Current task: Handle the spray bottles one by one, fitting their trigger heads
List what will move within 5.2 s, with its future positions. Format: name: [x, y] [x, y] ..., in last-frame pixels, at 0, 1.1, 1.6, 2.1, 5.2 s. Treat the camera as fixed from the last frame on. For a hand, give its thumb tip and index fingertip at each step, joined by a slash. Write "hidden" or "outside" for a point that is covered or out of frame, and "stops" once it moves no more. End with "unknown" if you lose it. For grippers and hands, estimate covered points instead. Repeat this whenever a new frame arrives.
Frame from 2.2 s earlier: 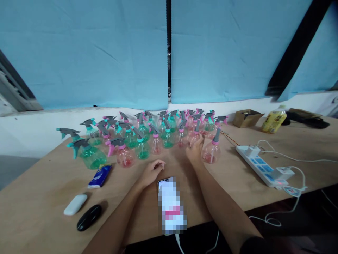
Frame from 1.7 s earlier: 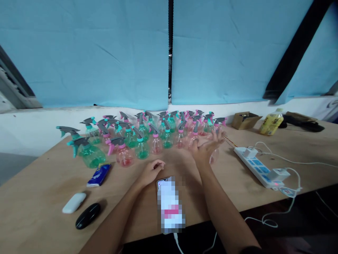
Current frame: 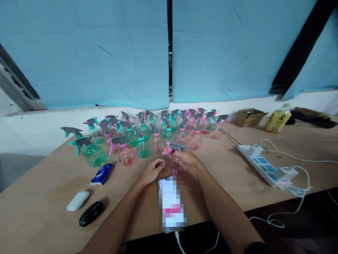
pink spray bottle with grey trigger head: [177, 159] [177, 159] [179, 156] [180, 153] [209, 145]
pink spray bottle with grey trigger head: [125, 152] [125, 152] [125, 152] [123, 152] [167, 160]
left hand: [165, 163]/[167, 165] [165, 164]/[166, 165] [143, 152]/[140, 146] [132, 150]/[107, 149] [158, 159]/[158, 160]

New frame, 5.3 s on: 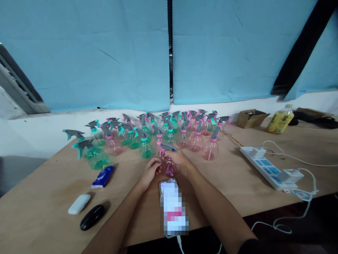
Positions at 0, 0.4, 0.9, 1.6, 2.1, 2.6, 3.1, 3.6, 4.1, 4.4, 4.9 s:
pink spray bottle with grey trigger head: [169, 162] [168, 163] [168, 162] [168, 161] [166, 156] [161, 153] [140, 159] [128, 156] [124, 156] stops
left hand: [161, 162]/[161, 164] [162, 162]/[161, 165] [161, 162]/[160, 165] [162, 163]/[163, 169] [165, 167]/[166, 172] [164, 166]/[165, 171] [163, 165]/[163, 171] [144, 156]/[146, 160] [147, 153]/[140, 148] [150, 153]/[136, 144] [152, 154]/[139, 146]
right hand: [164, 154]/[161, 154] [165, 155]/[161, 155] [164, 153]/[161, 153] [163, 151]/[160, 146] [166, 153]/[169, 144] [157, 152]/[159, 144] [154, 156]/[149, 158] [161, 148]/[154, 156] [163, 148]/[158, 152] [165, 147]/[161, 151] [166, 148]/[164, 150]

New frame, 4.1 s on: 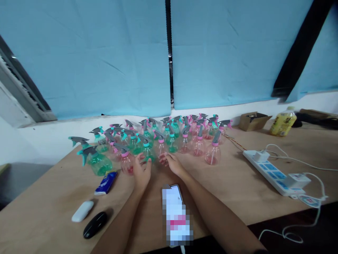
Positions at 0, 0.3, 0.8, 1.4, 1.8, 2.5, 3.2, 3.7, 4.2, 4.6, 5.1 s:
green spray bottle with grey trigger head: [148, 150] [148, 151] [149, 152] [156, 157] [169, 163] [171, 168] stops
left hand: [149, 159]/[143, 153] [152, 158]/[138, 149] [154, 159]/[142, 151] [159, 161]/[148, 152] unknown
right hand: [165, 153]/[160, 157] [167, 152]/[164, 156] [168, 153]/[166, 154] [166, 154]/[165, 154] [165, 154]/[164, 149] [164, 158]/[159, 155] [164, 159]/[159, 156] [164, 160]/[159, 158] [164, 161]/[159, 159] [165, 161]/[159, 158] [163, 158]/[161, 156]

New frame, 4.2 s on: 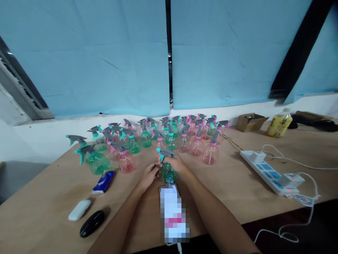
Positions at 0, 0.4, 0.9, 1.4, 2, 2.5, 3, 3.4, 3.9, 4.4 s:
green spray bottle with grey trigger head: [168, 169] [168, 168] [167, 168] [162, 160] [143, 156] [141, 154] stops
pink spray bottle with grey trigger head: [160, 144] [160, 144] [160, 144] [160, 144] [160, 144] [157, 146] [158, 150] [160, 154] [165, 156] [169, 160]
left hand: [161, 165]/[161, 167] [161, 166]/[161, 168] [160, 165]/[161, 166] [161, 167]/[156, 161] [158, 164]/[153, 154] [159, 162]/[153, 153] [163, 165]/[158, 153] [164, 167]/[161, 156] [163, 167]/[165, 165] [159, 165]/[160, 163]
right hand: [163, 160]/[157, 158] [163, 161]/[157, 158] [161, 157]/[159, 156] [164, 156]/[163, 152] [163, 156]/[161, 154] [162, 157]/[166, 146] [163, 157]/[166, 146] [165, 155]/[169, 147] [163, 155]/[171, 145] [167, 154]/[171, 141]

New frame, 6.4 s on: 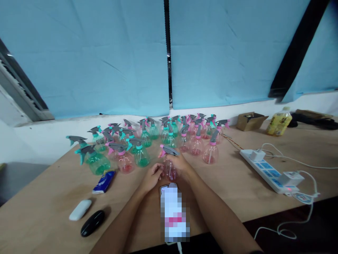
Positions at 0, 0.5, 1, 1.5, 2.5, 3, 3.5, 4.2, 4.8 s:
pink spray bottle with grey trigger head: [170, 165] [170, 165] [171, 161] [164, 156] [155, 149] stops
left hand: [163, 167]/[164, 168] [164, 167]/[165, 168] [164, 167]/[162, 162] [159, 166]/[158, 166] [161, 166]/[160, 157] stops
right hand: [167, 158]/[162, 157] [167, 157]/[161, 155] [167, 153]/[162, 149] [166, 154]/[167, 148] [165, 150]/[164, 140] [166, 150]/[167, 140] [168, 149]/[166, 142] [168, 155]/[168, 146] [169, 150]/[176, 141]

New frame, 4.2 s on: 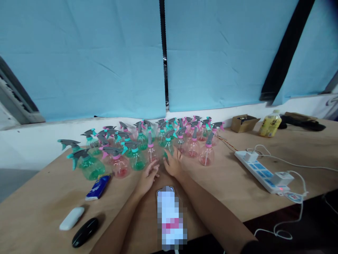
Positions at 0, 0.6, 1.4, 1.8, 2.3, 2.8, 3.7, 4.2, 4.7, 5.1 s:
green spray bottle with grey trigger head: [168, 145] [169, 146] [170, 147] [170, 149] [170, 154] [169, 166] [168, 169] stops
left hand: [158, 166]/[157, 160] [158, 168]/[157, 161] [158, 168]/[159, 164] [158, 169]/[159, 166] [158, 169]/[160, 166] [157, 168]/[160, 168] stops
right hand: [165, 158]/[165, 149] [166, 153]/[172, 144] [165, 155]/[175, 145] [166, 154]/[174, 146] [166, 154]/[171, 148] [163, 159]/[166, 157] [163, 161]/[160, 161] stops

